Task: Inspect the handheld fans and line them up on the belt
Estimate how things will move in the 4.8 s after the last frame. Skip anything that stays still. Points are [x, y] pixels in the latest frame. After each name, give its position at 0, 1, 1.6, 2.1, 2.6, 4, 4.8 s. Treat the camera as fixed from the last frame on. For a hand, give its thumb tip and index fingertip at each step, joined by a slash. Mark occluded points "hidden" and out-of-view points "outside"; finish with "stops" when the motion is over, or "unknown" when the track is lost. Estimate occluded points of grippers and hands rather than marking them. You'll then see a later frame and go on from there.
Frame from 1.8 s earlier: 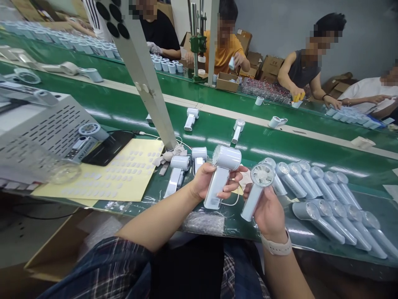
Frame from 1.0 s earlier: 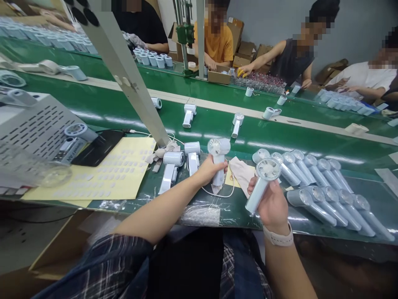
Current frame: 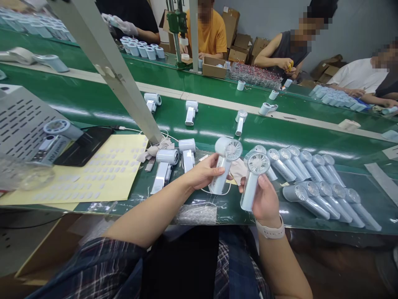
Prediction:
light blue handheld fan: [223, 164] [228, 168] [229, 175] [189, 218] [181, 186] hidden hidden
light blue handheld fan: [254, 179] [252, 176] [255, 183] [289, 260] hidden hidden hidden
light blue handheld fan: [240, 122] [240, 122] [240, 122] [240, 122] [240, 122] [240, 122] [209, 107]
left hand: [227, 170]/[230, 159] [225, 164]/[225, 159] [232, 183]/[230, 165] [207, 203]/[205, 165] [179, 186]/[178, 154] [227, 175]/[231, 164] [231, 172]/[231, 158]
right hand: [259, 175]/[251, 172] [256, 170]/[252, 163] [242, 190]/[254, 169] [274, 217]/[275, 201] unknown

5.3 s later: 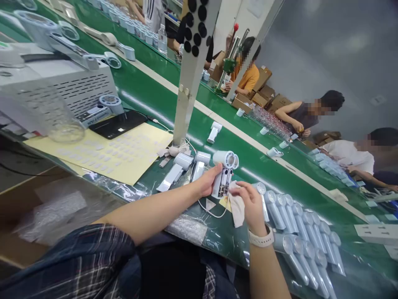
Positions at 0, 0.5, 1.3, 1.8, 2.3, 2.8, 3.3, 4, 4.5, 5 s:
light blue handheld fan: [221, 170] [227, 169] [224, 161] [228, 168] [230, 170] [257, 200] [270, 203] [266, 202] [265, 205] [267, 206]
light blue handheld fan: [230, 170] [237, 168] [238, 163] [241, 167] [242, 168] [252, 186] [248, 178] [248, 183] [249, 185] [249, 188]
white charging cable: [215, 216] [208, 220] [204, 217] [205, 214] [207, 216] [219, 216] stops
left hand: [222, 162]/[229, 171] [211, 155]/[223, 169] [204, 154]/[218, 169] [208, 162]/[221, 175] [211, 166]/[225, 177] [237, 212]/[241, 198] [238, 192]/[232, 180] [239, 198]/[236, 188] [237, 194]/[233, 186] [238, 197]/[235, 191]
right hand: [232, 189]/[230, 186] [215, 202]/[215, 200] [220, 195]/[213, 202] [224, 196]/[220, 207] [226, 196]/[218, 205] [235, 201]/[239, 189] [255, 206]/[249, 202] [245, 208]/[245, 198] [245, 209]/[243, 202] [246, 208]/[243, 201]

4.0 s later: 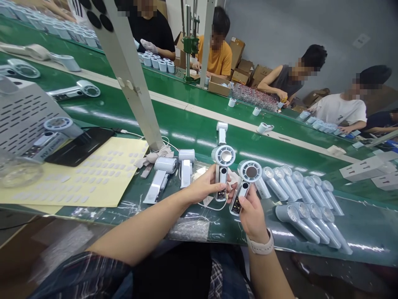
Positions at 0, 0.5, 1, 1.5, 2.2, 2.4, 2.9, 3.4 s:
light blue handheld fan: [245, 184] [244, 188] [244, 188] [246, 189] [248, 189] stops
light blue handheld fan: [223, 169] [221, 171] [222, 174] [222, 173] [228, 182] [224, 182] [225, 179] [230, 183]
left hand: [228, 185]/[225, 176] [226, 182]/[222, 175] [227, 184]/[225, 179] [228, 184]/[224, 174] [224, 181]/[225, 175] [228, 192]/[232, 181] [225, 182]/[228, 173] [226, 186]/[225, 178]
right hand: [239, 193]/[237, 183] [240, 194]/[236, 187] [241, 192]/[237, 186] [243, 191]/[238, 187] [255, 187]/[245, 182] [254, 187]/[245, 185] [257, 189]/[250, 183] [256, 185]/[253, 174]

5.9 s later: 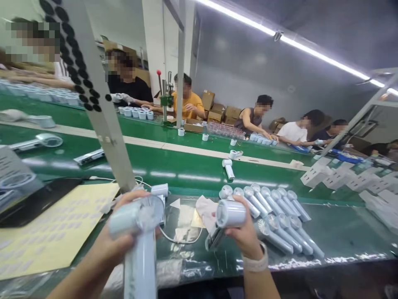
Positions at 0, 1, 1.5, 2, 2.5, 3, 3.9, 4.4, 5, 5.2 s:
light blue handheld fan: [228, 220] [318, 234] hidden hidden hidden hidden hidden hidden hidden hidden
light blue handheld fan: [228, 169] [228, 169] [228, 169] [230, 159] [172, 179] [169, 176] [167, 179] [169, 178] [165, 178] [165, 177]
light blue handheld fan: [160, 194] [160, 194] [173, 186] [182, 183] [172, 182] [169, 181] [167, 184] stops
white charging cable: [182, 242] [182, 242] [182, 242] [182, 242] [182, 233] [185, 237] [167, 237] [166, 238] [168, 234] [170, 237]
right hand: [223, 228]/[228, 195] [315, 239]/[323, 220] [283, 185]/[291, 178] [226, 166]/[229, 162] [198, 197]/[192, 196] [205, 213]/[204, 212] [176, 216]/[177, 224] [183, 209]/[182, 221] [185, 208]/[183, 221] [189, 207]/[189, 220]

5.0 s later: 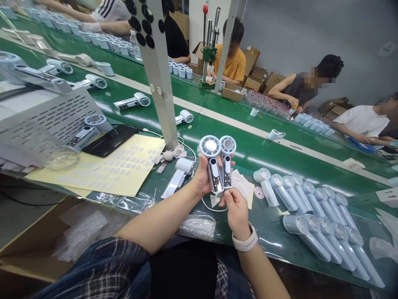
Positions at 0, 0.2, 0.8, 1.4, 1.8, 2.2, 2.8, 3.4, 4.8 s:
light blue handheld fan: [228, 159] [230, 159] [228, 157] [237, 169] [238, 172] [237, 172] [238, 176] [238, 174] [247, 188]
light blue handheld fan: [212, 162] [215, 164] [215, 162] [259, 187] [256, 190] [255, 190] [259, 192] [257, 193] [261, 202]
white charging cable: [210, 208] [211, 211] [216, 212] [231, 205] stops
left hand: [201, 152]/[219, 165] [205, 162]/[222, 170] [206, 155]/[224, 160] [236, 173]/[241, 175] [241, 188]/[237, 175] [240, 189]/[238, 173] [241, 192]/[241, 176] [242, 188]/[238, 178] [238, 188]/[240, 181]
right hand: [226, 188]/[222, 199] [230, 188]/[227, 200] [230, 192]/[225, 202] [265, 191]/[258, 185] [258, 192]/[257, 188] [252, 198]/[256, 187] [256, 202]/[260, 189] [255, 200]/[257, 189] [271, 200]/[260, 193]

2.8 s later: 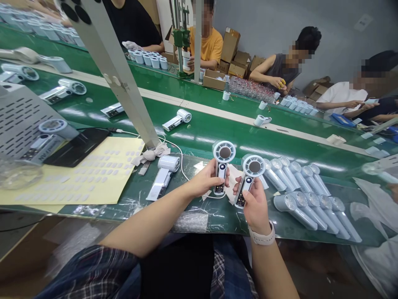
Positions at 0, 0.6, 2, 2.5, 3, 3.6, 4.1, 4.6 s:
light blue handheld fan: [222, 165] [222, 164] [230, 177] [221, 172] [230, 176] [231, 178] [227, 194] [180, 173]
light blue handheld fan: [249, 179] [246, 179] [251, 187] [250, 190] [253, 188] [252, 185] [252, 203] [267, 192]
left hand: [227, 181]/[227, 166] [228, 177]/[225, 167] [221, 178]/[225, 170] [225, 171]/[226, 167] [230, 180]/[229, 169] [230, 181]/[228, 170] [232, 192]/[239, 179] [179, 165]/[175, 146]
right hand: [243, 189]/[248, 176] [243, 186]/[245, 176] [257, 185]/[247, 180] [256, 183]/[245, 184] [262, 186]/[258, 176] [257, 184]/[254, 171] [238, 205]/[253, 182] [265, 190]/[271, 176]

